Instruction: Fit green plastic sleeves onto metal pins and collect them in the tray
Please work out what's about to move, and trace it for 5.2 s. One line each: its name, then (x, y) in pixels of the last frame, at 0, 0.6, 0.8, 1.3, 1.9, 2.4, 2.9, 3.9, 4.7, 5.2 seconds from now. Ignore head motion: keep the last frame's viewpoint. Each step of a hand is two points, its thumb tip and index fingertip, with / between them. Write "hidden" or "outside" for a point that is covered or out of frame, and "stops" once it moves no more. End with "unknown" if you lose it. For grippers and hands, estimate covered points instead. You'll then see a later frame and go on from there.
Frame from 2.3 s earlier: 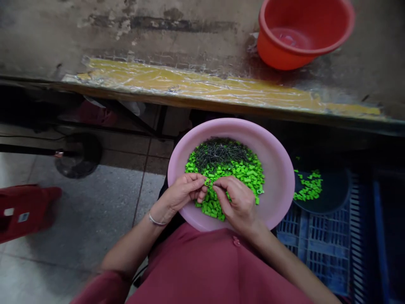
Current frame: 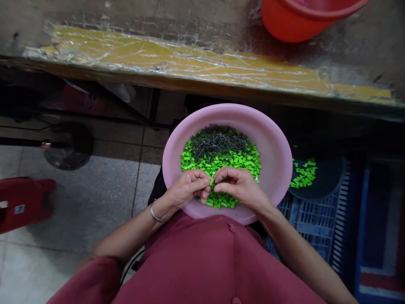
green plastic sleeve: (211, 182) (212, 187) (211, 184) (222, 185) (214, 183) (213, 190) (220, 200) hidden hidden hidden
left hand: (212, 181)/(209, 184) (214, 186)/(209, 190) (212, 185)/(210, 187) (220, 186)/(221, 190) (214, 184)/(210, 182) (213, 191)/(209, 187) (219, 200)/(218, 200) (204, 185)/(205, 189) (197, 186)/(198, 183) (204, 182)/(206, 176)
right hand: (213, 186)/(217, 185) (209, 191)/(217, 189) (208, 189)/(215, 182) (224, 188)/(217, 177) (225, 186)/(221, 187) (221, 194)/(215, 196) (222, 201)/(223, 210) (325, 181)/(327, 178) (203, 181)/(204, 185) (215, 171)/(213, 170)

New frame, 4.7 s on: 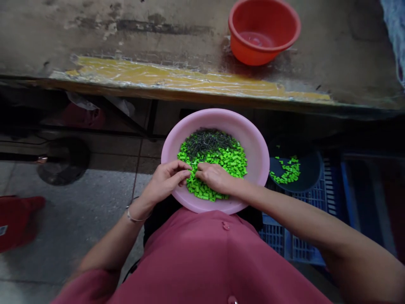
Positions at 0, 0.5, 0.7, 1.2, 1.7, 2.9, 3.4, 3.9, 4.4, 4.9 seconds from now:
green plastic sleeve: hidden (198, 168) (200, 169) (201, 172) (201, 173) (203, 177) (202, 172) (203, 179) (204, 182) (205, 181)
left hand: (192, 172)/(193, 170) (197, 167)/(200, 165) (200, 170)/(201, 166) (201, 171)/(202, 170) (202, 171)/(202, 172) (203, 175)/(202, 177) (202, 169)/(202, 170) (203, 175)/(202, 177) (206, 180)/(204, 182) (207, 179)/(204, 181)
right hand: (198, 175)/(200, 180) (207, 162)/(206, 161) (209, 163)/(209, 161) (206, 170)/(204, 170) (204, 173)/(203, 176) (207, 178)/(205, 182) (207, 175)/(205, 175) (205, 179)/(208, 180) stops

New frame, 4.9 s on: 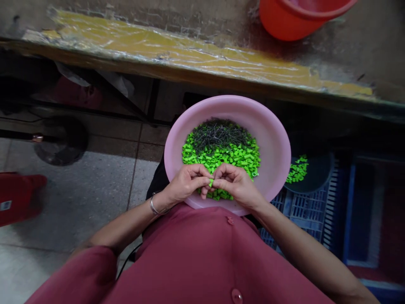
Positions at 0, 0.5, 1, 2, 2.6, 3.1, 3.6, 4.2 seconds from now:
green plastic sleeve: (211, 182) (221, 184) (222, 181) (234, 186) hidden hidden hidden hidden
left hand: (213, 180)/(210, 181) (218, 184)/(222, 187) (219, 181)/(221, 182) (226, 188)/(229, 184) (201, 167)/(201, 170) (200, 171)/(205, 172) (199, 173)/(205, 171) (205, 164)/(205, 160)
right hand: (211, 182)/(216, 181) (223, 184)/(227, 182) (227, 180)/(224, 180) (242, 186)/(243, 193) (314, 165)/(315, 157) (200, 161)/(202, 164) (201, 163)/(203, 164) (221, 155)/(222, 158)

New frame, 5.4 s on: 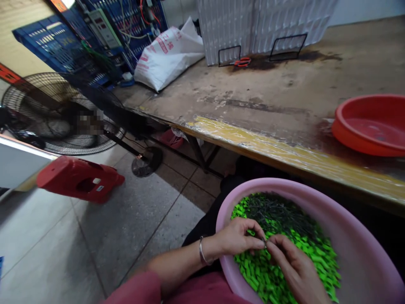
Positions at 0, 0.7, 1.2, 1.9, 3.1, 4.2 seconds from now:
green plastic sleeve: (265, 245) (257, 238) (272, 244) (254, 231) (266, 236) (263, 237)
dark metal pin: (266, 241) (257, 234) (272, 242) (254, 234) hidden (273, 239)
left hand: (267, 249)/(263, 241) (257, 242)/(256, 236) (277, 250)/(269, 243) (254, 233)/(250, 228) (265, 239)/(263, 237) (264, 239)/(264, 231)
right hand: (266, 242)/(268, 250) (258, 236)/(262, 254) (273, 246)/(273, 256) (260, 243)/(254, 238) (268, 236)/(271, 265) (277, 242)/(272, 240)

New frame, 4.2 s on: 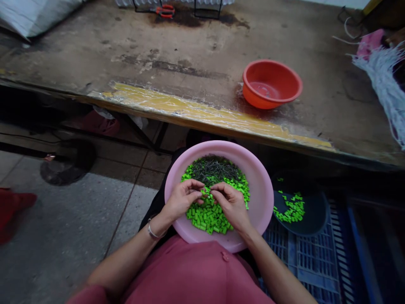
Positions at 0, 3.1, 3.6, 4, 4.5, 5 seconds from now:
green plastic sleeve: (204, 192) hidden hidden hidden (222, 202) (309, 208)

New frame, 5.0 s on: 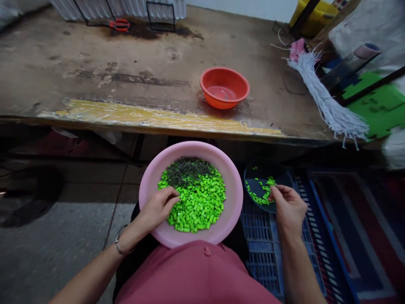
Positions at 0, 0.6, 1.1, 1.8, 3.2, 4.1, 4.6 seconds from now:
left hand: (179, 198)/(180, 199) (184, 209)/(188, 211) unknown
right hand: (270, 187)/(273, 187) (189, 193)/(190, 198) (182, 199)/(184, 200) (186, 196)/(187, 196) (183, 202)/(183, 203) (182, 208)/(186, 211) (185, 204)/(183, 203)

